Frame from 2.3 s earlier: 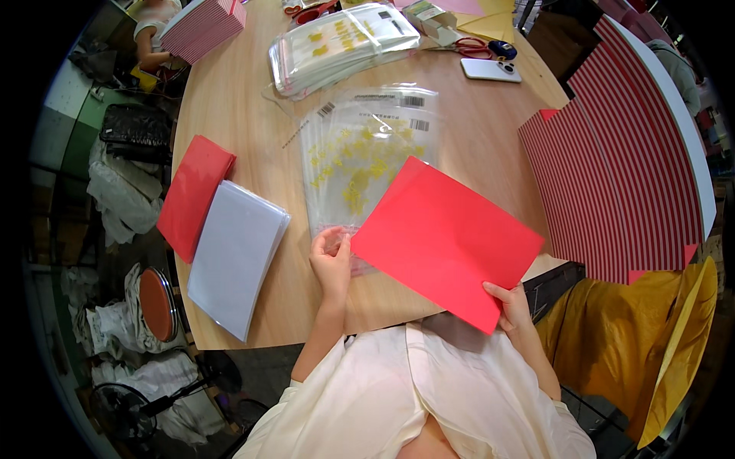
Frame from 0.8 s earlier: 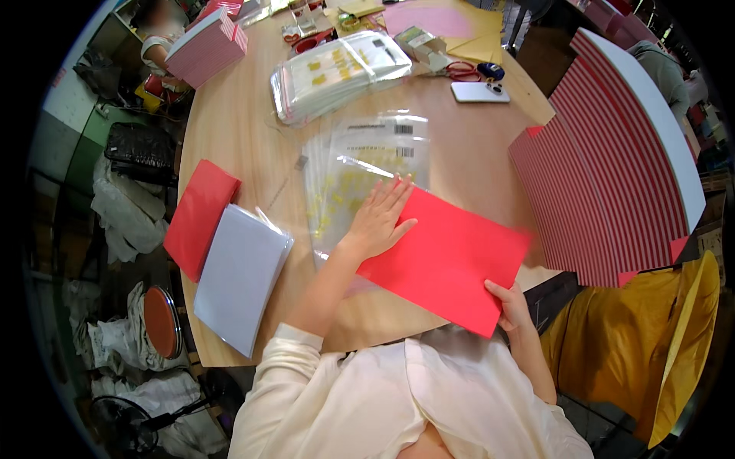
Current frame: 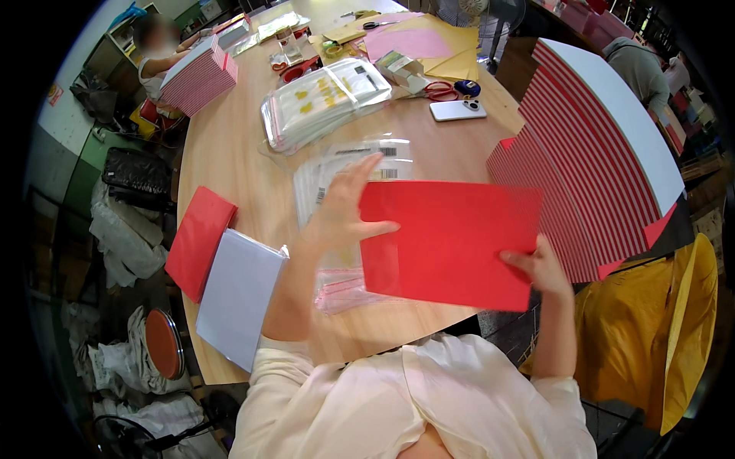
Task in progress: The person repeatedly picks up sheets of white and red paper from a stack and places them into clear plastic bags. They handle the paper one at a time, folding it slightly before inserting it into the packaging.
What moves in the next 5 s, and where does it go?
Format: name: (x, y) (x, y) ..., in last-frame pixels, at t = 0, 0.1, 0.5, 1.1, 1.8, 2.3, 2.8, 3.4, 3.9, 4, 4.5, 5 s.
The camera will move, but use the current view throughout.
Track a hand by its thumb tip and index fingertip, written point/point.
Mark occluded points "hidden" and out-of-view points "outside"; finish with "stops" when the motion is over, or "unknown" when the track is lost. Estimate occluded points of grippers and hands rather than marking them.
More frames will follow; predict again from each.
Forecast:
red paper sheets: (450, 243) (453, 226) (387, 144) (363, 169) (356, 141) (349, 154) (348, 199) (355, 212) (363, 245) (359, 249) (357, 255) (356, 256)
clear plastic bag: (333, 209) (358, 230) (380, 230) (361, 198) (371, 223) (357, 192) (348, 197) (358, 212) (366, 247) (363, 252) (359, 257) (358, 258)
left hand: (391, 221)/(384, 163) (371, 225)/(377, 171) (348, 215)/(343, 190) (315, 190)/(316, 174) (322, 183)/(319, 166) (308, 160)/(296, 143) (311, 192)/(295, 160) (397, 146)/(398, 126) (375, 312)/(379, 319) (374, 320)/(380, 322) (373, 330)/(360, 318) (369, 331)/(350, 316)
right hand: (502, 254)/(498, 243) (516, 231)/(509, 217) (604, 165)/(503, 43) (420, 177)/(413, 135) (407, 146)/(402, 128) (402, 134)/(407, 98) (405, 150)/(416, 92) (415, 257)/(450, 196) (410, 294)/(406, 273) (404, 300)/(400, 278) (385, 336)/(382, 333) (382, 340)/(380, 335)

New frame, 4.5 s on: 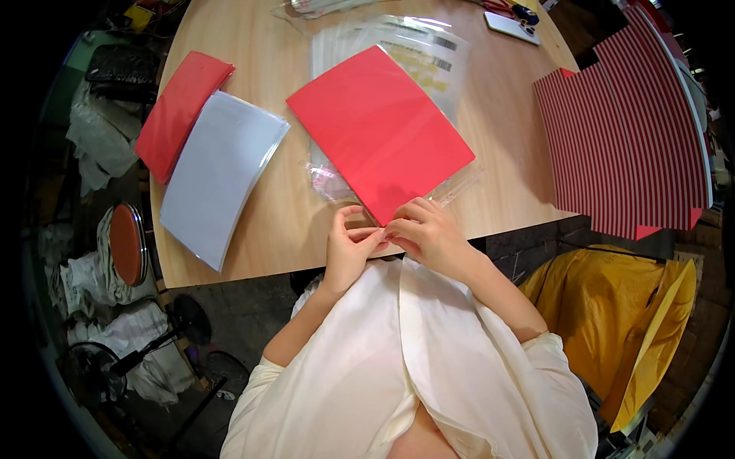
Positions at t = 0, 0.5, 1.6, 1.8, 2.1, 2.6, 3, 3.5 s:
red paper sheets: (380, 131) (379, 134) (380, 137) (368, 135) (359, 126) (348, 105) (346, 96) (283, 51)
clear plastic bag: (382, 134) (381, 137) (381, 141) (370, 137) (359, 126) (348, 105) (346, 96) (283, 51)
left hand: (380, 228)/(364, 212) (376, 229)/(353, 207) (338, 234)/(332, 233) (335, 232)/(328, 232) (329, 225)/(323, 225) (326, 213)/(318, 196) (389, 220)/(391, 179) (354, 224)/(356, 194)
right hand: (397, 238)/(396, 232) (392, 242)/(391, 235) (466, 224)/(470, 207) (454, 211)/(455, 193) (451, 185)/(455, 181) (441, 169)/(449, 161) (427, 131)/(431, 123) (417, 91)/(407, 74)

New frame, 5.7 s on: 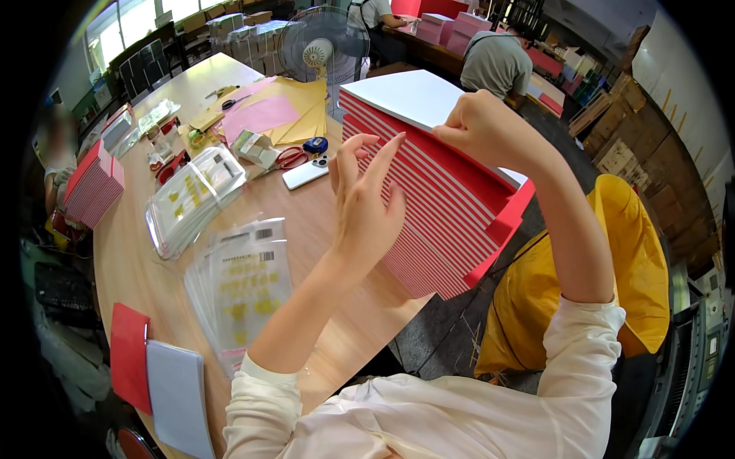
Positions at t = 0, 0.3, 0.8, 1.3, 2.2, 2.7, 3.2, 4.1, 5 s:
white paper sheets: (419, 101) (419, 102) (431, 100) (434, 100) (435, 101) (428, 99) (434, 99) (438, 106) (448, 112)
left hand: (389, 187)/(400, 140) (399, 186)/(408, 140) (405, 188)/(420, 142) (397, 190)/(416, 143) (395, 192)/(420, 142) (410, 185)/(425, 142) (409, 185)/(429, 149) (404, 181)/(429, 140) (442, 183)/(444, 148)
right hand: (438, 128)/(472, 131) (438, 126)/(477, 131) (443, 127)/(429, 113) (446, 157)/(427, 119) (451, 143)/(429, 127) (459, 136)/(419, 114) (455, 124)/(439, 110) (455, 122)/(441, 116) (510, 192)/(498, 147)

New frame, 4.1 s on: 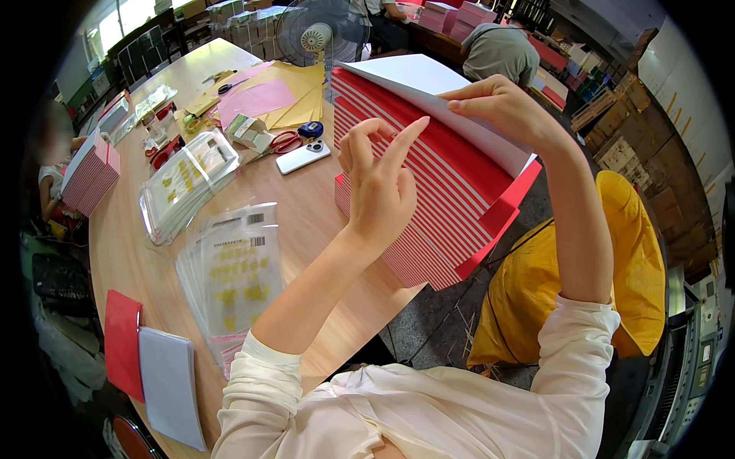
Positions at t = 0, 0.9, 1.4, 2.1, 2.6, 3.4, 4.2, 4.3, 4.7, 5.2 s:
white paper sheets: (434, 90) (444, 96) (418, 55) (256, 306) (273, 310) (370, 312) (362, 333) (358, 334) (354, 339) (339, 342)
clear plastic bag: (238, 277) (238, 277) (238, 277) (238, 277) (238, 277) (212, 297) (217, 293) (218, 293) (217, 293) (215, 299)
left hand: (395, 167)/(423, 123) (435, 170)/(439, 133) (310, 87)/(210, 61) (226, 321)/(199, 310) (234, 316)/(217, 303) (267, 336)/(253, 321) (269, 338)/(261, 316) (268, 339)/(261, 315) (257, 333)/(257, 316) (252, 340)/(248, 333)
right hand: (451, 106)/(437, 99) (508, 182)/(497, 134) (559, 100)/(559, 68) (319, 299)/(312, 289) (341, 311)/(332, 299) (417, 328)/(420, 312) (409, 335)/(411, 319) (405, 337)/(407, 321) (400, 339)/(401, 328) (388, 335)/(386, 323)

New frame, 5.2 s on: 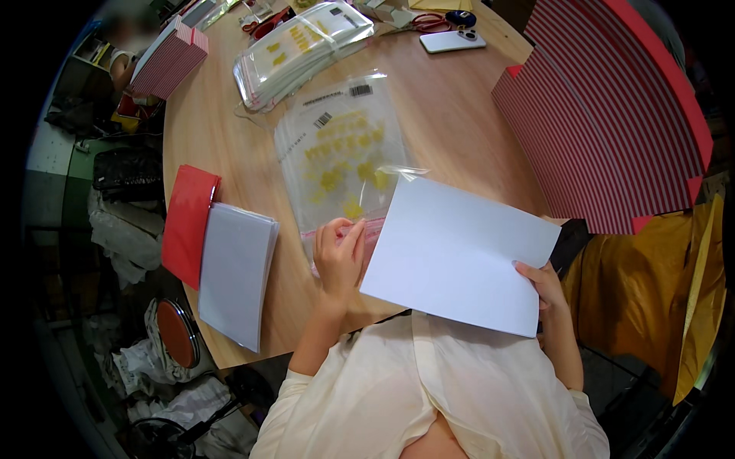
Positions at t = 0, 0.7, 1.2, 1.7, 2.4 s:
white paper sheets: (459, 255) (454, 241) stops
left hand: (361, 231)/(359, 222) (351, 245)/(347, 239) (354, 254)/(351, 248) (363, 258)/(334, 240) (362, 259)/(330, 242)

